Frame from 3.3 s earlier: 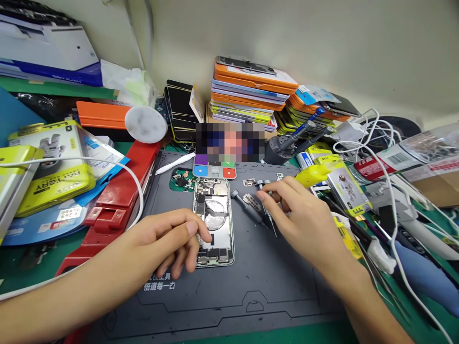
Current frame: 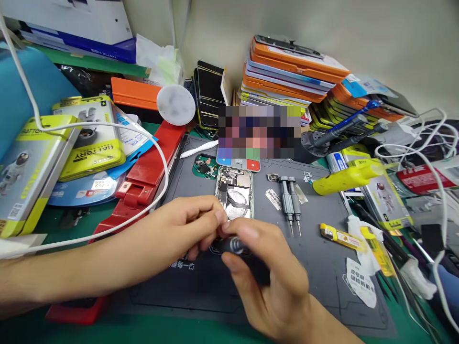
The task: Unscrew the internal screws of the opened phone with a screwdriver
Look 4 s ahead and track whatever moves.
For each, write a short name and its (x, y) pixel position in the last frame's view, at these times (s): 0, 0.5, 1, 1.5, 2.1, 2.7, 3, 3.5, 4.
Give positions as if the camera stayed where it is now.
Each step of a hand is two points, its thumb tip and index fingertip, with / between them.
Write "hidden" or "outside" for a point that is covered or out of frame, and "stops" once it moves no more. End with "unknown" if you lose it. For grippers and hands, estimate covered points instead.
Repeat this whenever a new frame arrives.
gray precision screwdriver: (234, 245) (288, 219) (251, 241) (244, 242) (235, 248) (234, 255) (232, 251) (291, 235) (265, 239)
left hand: (232, 213)/(222, 237) (238, 231)/(239, 251) (214, 182)/(181, 221) (225, 189)/(186, 215) (213, 190)/(194, 212) (230, 197)/(218, 214) (236, 205)/(229, 226) (241, 242)/(237, 249) (225, 184)/(218, 211)
right hand: (239, 256)/(239, 225) (290, 223)/(321, 182) (242, 247)/(248, 215) (241, 250)/(245, 230) (243, 253)/(242, 241) (247, 273)/(240, 260) (231, 268)/(232, 244) (262, 241)/(278, 186) (250, 246)/(261, 196)

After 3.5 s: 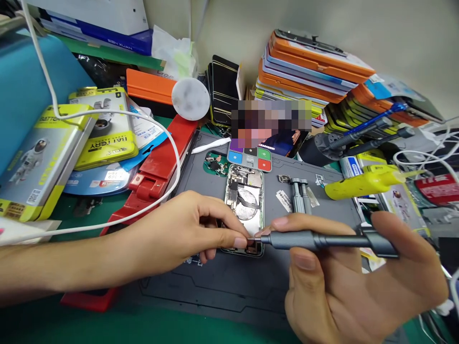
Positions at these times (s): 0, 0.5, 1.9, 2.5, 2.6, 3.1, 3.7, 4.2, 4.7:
gray precision screwdriver: (316, 241) (283, 242) (256, 252) (259, 253) (260, 253) (263, 252) (261, 252) (258, 256) (256, 250)
left hand: (254, 243)/(249, 250) (239, 184)/(231, 210) (237, 187)/(227, 214) (237, 187)/(227, 217) (238, 189)/(227, 217) (243, 190)/(227, 217) (253, 203)/(229, 223) (250, 208)/(229, 223) (251, 209)/(229, 225)
right hand: (280, 244)/(302, 189) (265, 249)/(283, 197) (257, 253)/(253, 243) (269, 266)/(263, 253) (274, 268)/(260, 248) (275, 267)/(262, 247) (262, 277)/(262, 250) (274, 273)/(260, 251) (278, 268)/(257, 245)

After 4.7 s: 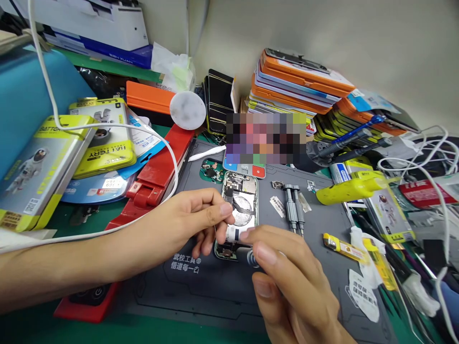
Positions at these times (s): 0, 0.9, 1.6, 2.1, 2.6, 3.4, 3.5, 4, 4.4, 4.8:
gray precision screwdriver: (248, 255) (247, 257) (247, 257) (250, 254) (250, 252) (304, 225) (302, 229) (296, 226) (302, 229) (301, 228)
left hand: (244, 215)/(223, 231) (247, 213)/(227, 230) (247, 224)/(248, 227) (245, 215)/(248, 224) (248, 218)/(249, 231) (245, 241)/(251, 245) (245, 242)/(250, 245) (248, 246)/(252, 249) (250, 249)/(244, 255) (251, 247)/(251, 248)
right hand: (269, 272)/(249, 250) (273, 270)/(261, 244) (269, 265)/(246, 249) (284, 269)/(254, 247) (254, 262)/(251, 239) (299, 234)/(333, 183) (296, 235)/(331, 184) (296, 232)/(323, 186) (299, 239)/(333, 190) (295, 236)/(330, 190)

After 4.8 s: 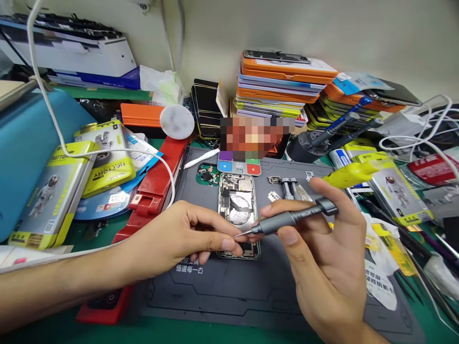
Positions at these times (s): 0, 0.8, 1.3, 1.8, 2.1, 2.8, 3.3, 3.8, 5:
gray precision screwdriver: (288, 219) (278, 213) (278, 213) (277, 214) (277, 215) (280, 209) (250, 250) (241, 249) (231, 252)
left hand: (246, 243)/(247, 244) (246, 244)/(248, 244) (246, 240)/(249, 245) (246, 241)/(248, 247) (246, 241)/(248, 248) (238, 219)/(241, 226) (217, 191)/(222, 197) (221, 195)/(226, 202) (225, 200)/(225, 212)
right hand: (285, 227)/(310, 179) (279, 213)/(288, 176) (280, 213)/(289, 176) (280, 214)/(287, 178) (279, 213)/(287, 178) (283, 209)/(291, 171) (242, 247)/(237, 234) (241, 252)/(235, 235) (241, 277)/(220, 257)

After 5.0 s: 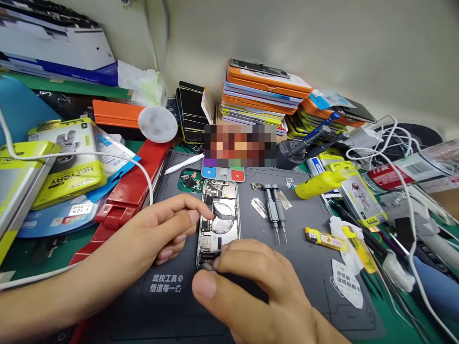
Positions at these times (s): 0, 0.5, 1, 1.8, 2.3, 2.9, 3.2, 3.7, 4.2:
gray precision screwdriver: (209, 268) (208, 267) (269, 273) (267, 229) (272, 232) (274, 231) (270, 229) (265, 225) (262, 223)
left hand: (206, 208)/(206, 220) (202, 209)/(206, 217) (221, 231)/(221, 232) (225, 249)/(229, 236) (228, 254)/(224, 256) (226, 256)/(229, 254) stops
right hand: (219, 296)/(196, 276) (222, 298)/(203, 277) (232, 279)/(219, 241) (262, 238)/(287, 182) (266, 240)/(298, 184) (264, 238)/(299, 192) (263, 234)/(286, 191) (261, 225)/(277, 186) (259, 222)/(272, 184)

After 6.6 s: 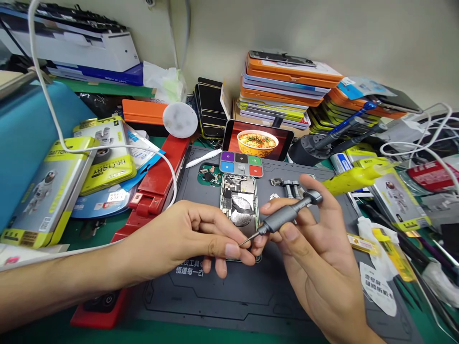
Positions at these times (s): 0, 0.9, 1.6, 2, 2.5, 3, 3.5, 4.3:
gray precision screwdriver: (283, 217) (277, 220) (255, 256) (249, 254) (295, 235) (288, 220) stops
left hand: (252, 250)/(248, 250) (224, 194)/(205, 221) (217, 189)/(202, 217) (224, 192)/(204, 221) (247, 227)/(247, 222) (250, 251)/(252, 260) (252, 252)/(254, 255) (250, 247)/(257, 250)
right hand: (281, 218)/(292, 179) (278, 222)/(288, 180) (251, 257)/(249, 230) (248, 258)/(245, 233) (294, 238)/(326, 190) (292, 219)/(299, 182) (291, 217)/(298, 182) (294, 217)/(302, 179)

